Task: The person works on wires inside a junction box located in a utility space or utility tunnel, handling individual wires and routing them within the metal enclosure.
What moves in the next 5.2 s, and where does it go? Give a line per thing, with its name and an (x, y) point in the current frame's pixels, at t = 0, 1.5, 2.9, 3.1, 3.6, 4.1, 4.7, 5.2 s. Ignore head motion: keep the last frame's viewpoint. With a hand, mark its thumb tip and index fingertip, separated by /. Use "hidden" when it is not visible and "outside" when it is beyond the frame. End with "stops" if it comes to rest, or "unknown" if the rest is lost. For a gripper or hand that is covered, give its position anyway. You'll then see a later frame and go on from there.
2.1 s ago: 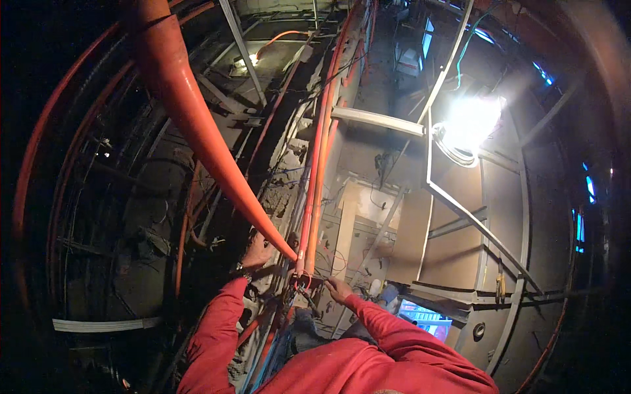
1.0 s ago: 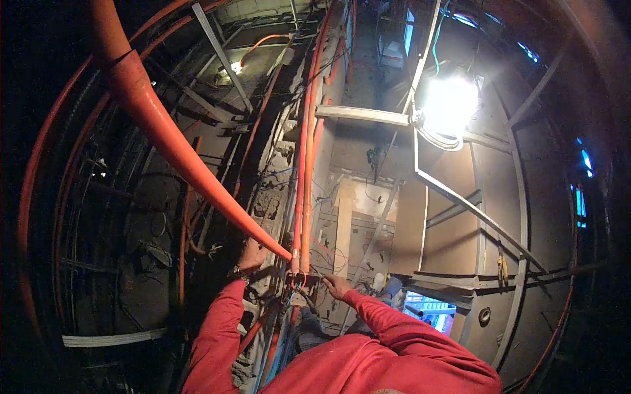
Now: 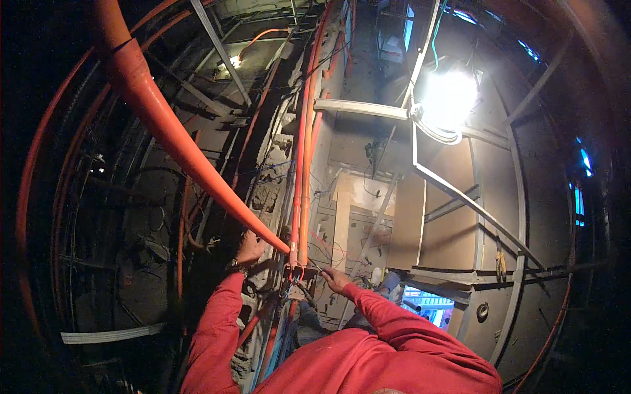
red and black wire bundle: (315, 267) (324, 256) (325, 258) (321, 257) (324, 258) (322, 257) (321, 259) (324, 255)
left hand: (266, 236)/(261, 230) (270, 231)/(263, 217) (271, 233)/(266, 219) (268, 231)/(263, 217) stops
right hand: (323, 274)/(323, 271) (333, 266)/(331, 267) stops

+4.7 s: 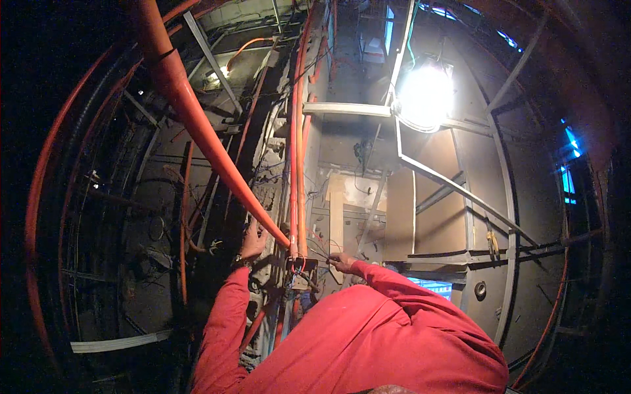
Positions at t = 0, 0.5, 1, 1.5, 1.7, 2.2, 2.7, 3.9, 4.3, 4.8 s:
red and black wire bundle: (319, 253) (322, 249) (321, 259) (320, 257) (308, 246) (312, 260) (310, 272) (322, 255) (316, 258) (309, 255)
left hand: (266, 230)/(259, 213) (268, 229)/(263, 212) (266, 233)/(262, 225) stops
right hand: (329, 262)/(328, 263) (330, 258)/(329, 259) (341, 270)/(330, 261) (340, 272)/(335, 268) (321, 256)/(317, 253) (327, 269)/(326, 267) (334, 279)/(334, 276) (352, 277)/(350, 277) (327, 282)/(327, 278) (329, 269)/(329, 269)

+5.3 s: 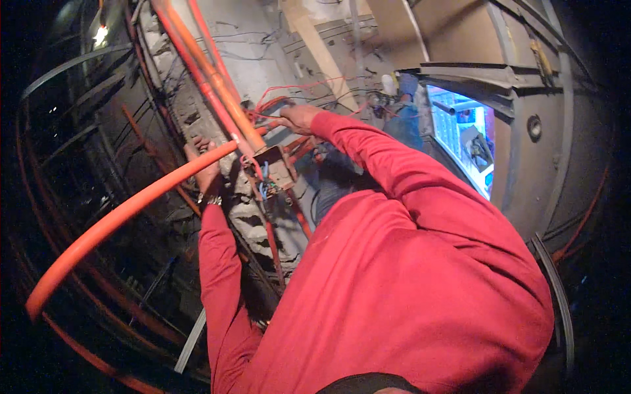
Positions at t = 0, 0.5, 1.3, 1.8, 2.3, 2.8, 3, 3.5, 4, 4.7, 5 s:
red and black wire bundle: (266, 116) (274, 119) (303, 113) (297, 118) (287, 122) (308, 132) (313, 120) (310, 112) (315, 126) (315, 118) (313, 118)
left hand: (214, 146)/(204, 141) (213, 144)/(202, 140) (216, 142)/(206, 139) (216, 146)/(205, 143) (220, 145)/(210, 142) (225, 141)/(210, 137) (225, 142)/(206, 138) (218, 141)/(206, 134) (215, 141)/(198, 130) (227, 140)/(217, 135) (226, 140)/(212, 134)
right hand: (285, 123)/(289, 121) (301, 132)/(304, 128) (336, 118)/(332, 112) (335, 126)/(338, 126) (312, 130)/(315, 128) (332, 140)/(333, 133) (341, 136)/(345, 130) (327, 125)/(328, 117) (337, 134)/(342, 129) (348, 129)/(351, 124) (344, 126)/(348, 123)

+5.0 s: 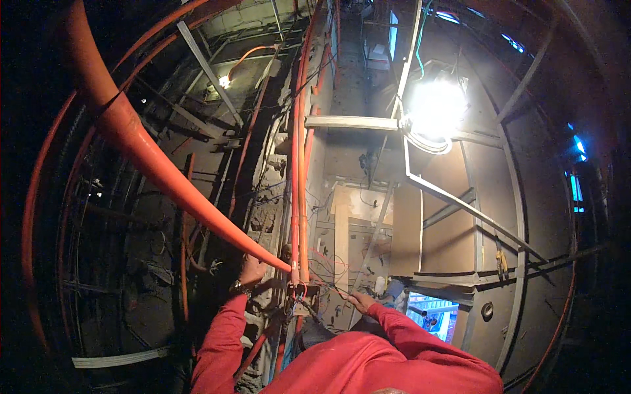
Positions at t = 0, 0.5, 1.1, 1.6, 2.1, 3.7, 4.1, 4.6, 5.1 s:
red and black wire bundle: (328, 283) (320, 279) (300, 270) (309, 262) (303, 257) (300, 257) (312, 271) (323, 281) (326, 286)
right hand: (349, 298)/(350, 298) (327, 296)/(326, 286) (305, 280)/(300, 281) (313, 278)/(311, 277) (305, 267)/(303, 264) (305, 268)/(305, 266) (333, 286)/(334, 286) (352, 301)/(353, 299) (368, 307)/(371, 305)

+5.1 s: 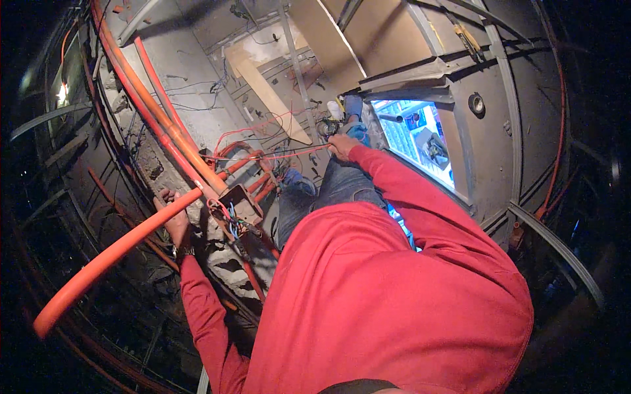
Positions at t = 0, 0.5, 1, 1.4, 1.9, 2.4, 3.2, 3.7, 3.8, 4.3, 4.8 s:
red and black wire bundle: (271, 157) (273, 158) (277, 155) (250, 167) (278, 167) (238, 168) (258, 162) (252, 153) (252, 152) (246, 166) (253, 168)
right hand: (330, 149)/(331, 144) (327, 150)/(330, 145) (331, 152)/(334, 153) (277, 189)/(289, 184) (322, 178)/(322, 168) (269, 185)/(254, 152) (286, 163)/(287, 155) (304, 162)/(284, 138) (302, 166)/(277, 144) (292, 169)/(268, 160) (291, 175)/(269, 167)

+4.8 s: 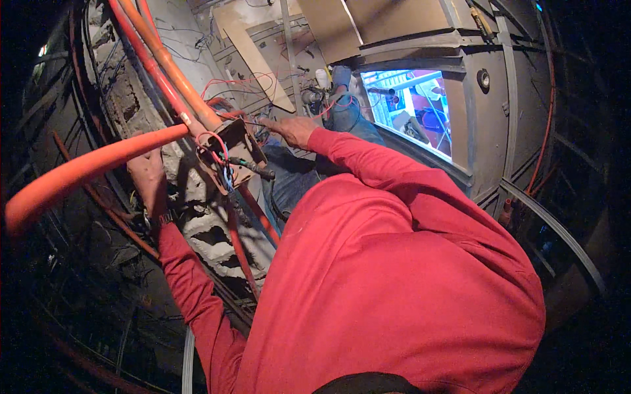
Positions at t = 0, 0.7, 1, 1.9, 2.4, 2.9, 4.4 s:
red and black wire bundle: (243, 120) (254, 122) (259, 122) (245, 114) stops

